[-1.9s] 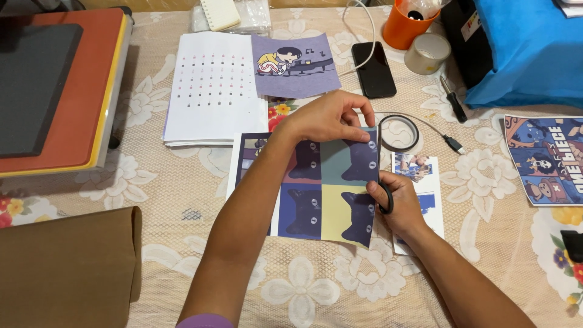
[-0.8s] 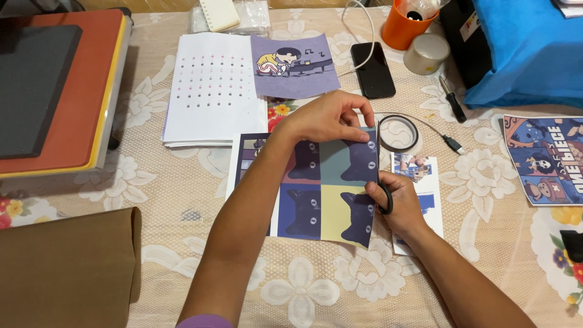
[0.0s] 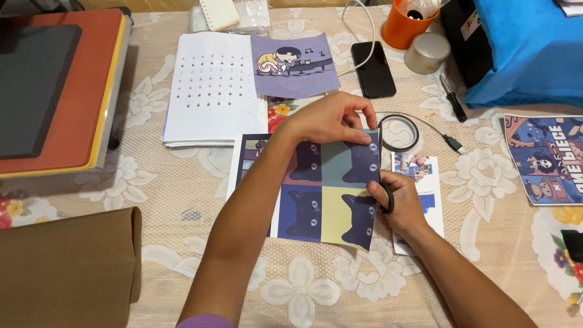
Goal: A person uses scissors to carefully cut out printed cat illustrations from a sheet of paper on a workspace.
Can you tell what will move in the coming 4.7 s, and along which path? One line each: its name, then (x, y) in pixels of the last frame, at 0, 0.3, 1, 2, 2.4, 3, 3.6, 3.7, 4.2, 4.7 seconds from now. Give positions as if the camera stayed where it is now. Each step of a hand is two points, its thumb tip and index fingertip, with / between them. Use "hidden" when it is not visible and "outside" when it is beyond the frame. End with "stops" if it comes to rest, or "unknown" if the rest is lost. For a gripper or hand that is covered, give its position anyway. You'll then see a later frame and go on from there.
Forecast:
black-handled scissors: (381, 179) (382, 178) (381, 178) (384, 177) (383, 177) (383, 177) (383, 177) (384, 177) (391, 166) (389, 169)
left hand: (369, 142)/(373, 131) (368, 144)/(373, 133) (370, 144)/(374, 133) (371, 146)/(375, 135) (371, 146)/(375, 134) (371, 146)/(375, 134) (371, 145)/(375, 135) (371, 145)/(375, 135) (370, 146)/(374, 134) (369, 132)/(372, 119)
right hand: (362, 177)/(360, 182) (362, 177)/(359, 181) (364, 179)/(362, 185) (367, 175)/(364, 180) (366, 175)/(364, 181) (365, 176)/(364, 183) (362, 176)/(363, 182) (364, 179)/(364, 185) (380, 167)/(376, 177) (359, 186)/(371, 158)

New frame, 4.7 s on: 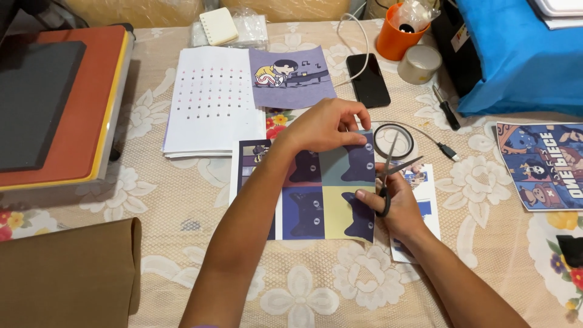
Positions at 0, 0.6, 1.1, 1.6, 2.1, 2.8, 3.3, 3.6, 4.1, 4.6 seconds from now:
printed sheet with four cats and Simpsons panel: (304, 186) (307, 182) (292, 141) (241, 90) (209, 67) (289, 62) (341, 118) (362, 151) (355, 141) (304, 99)
black-handled scissors: (384, 178) (386, 176) (393, 172) (361, 177) (366, 177) (488, 150) (422, 159) (441, 163) (469, 147) (382, 193)
thin white paper strip: hidden hidden hidden (350, 201) (353, 168) (432, 162) (498, 157) stops
left hand: (364, 142)/(367, 130) (364, 137)/(369, 127) (287, 59)/(280, 49) (158, 15)/(132, 12) (96, 25)/(69, 26) (184, 14)/(164, 12) (261, 79)/(254, 91) (322, 148)/(300, 143) (344, 183)/(340, 176) (324, 148)/(325, 149)
right hand: (356, 195)/(367, 167) (363, 192)/(373, 169) (375, 180)/(388, 163) (370, 183)/(364, 172) (385, 182)/(370, 168) (458, 148)/(491, 135) (391, 159)/(423, 152) (407, 159)/(439, 148) (445, 145)/(459, 128) (362, 210)/(357, 189)

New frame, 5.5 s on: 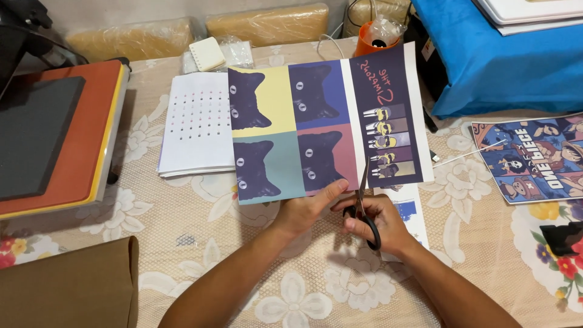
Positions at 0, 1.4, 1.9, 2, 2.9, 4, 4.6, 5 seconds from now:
left hand: (342, 188)/(337, 175) (344, 193)/(341, 175) (352, 193)/(352, 185) (351, 193)/(352, 186) (350, 190)/(353, 189) stops
right hand: (343, 222)/(334, 210) (347, 225)/(336, 214) (349, 228)/(337, 217) (349, 227)/(337, 217) (347, 225)/(337, 216) (347, 225)/(343, 221) stops

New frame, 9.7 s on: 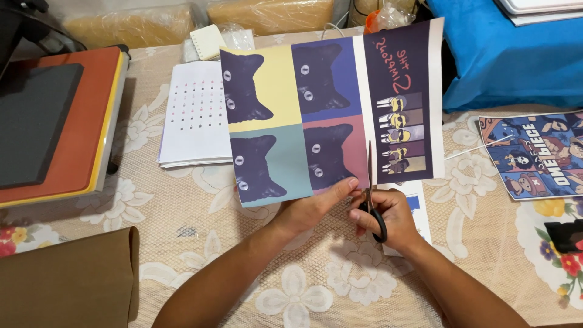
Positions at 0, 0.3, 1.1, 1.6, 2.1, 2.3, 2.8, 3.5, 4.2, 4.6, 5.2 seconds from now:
printed sheet with four cats and Simpsons panel: (332, 119) (335, 122) (337, 124) (338, 123) (341, 122) (346, 120) (342, 123) (347, 123) stops
left hand: (354, 192)/(362, 189) (355, 192)/(359, 185) (360, 190)/(359, 189) (361, 189)/(358, 190) (362, 191)/(356, 194) (349, 183)/(344, 188) (356, 188)/(355, 202) (356, 186)/(353, 203) stops

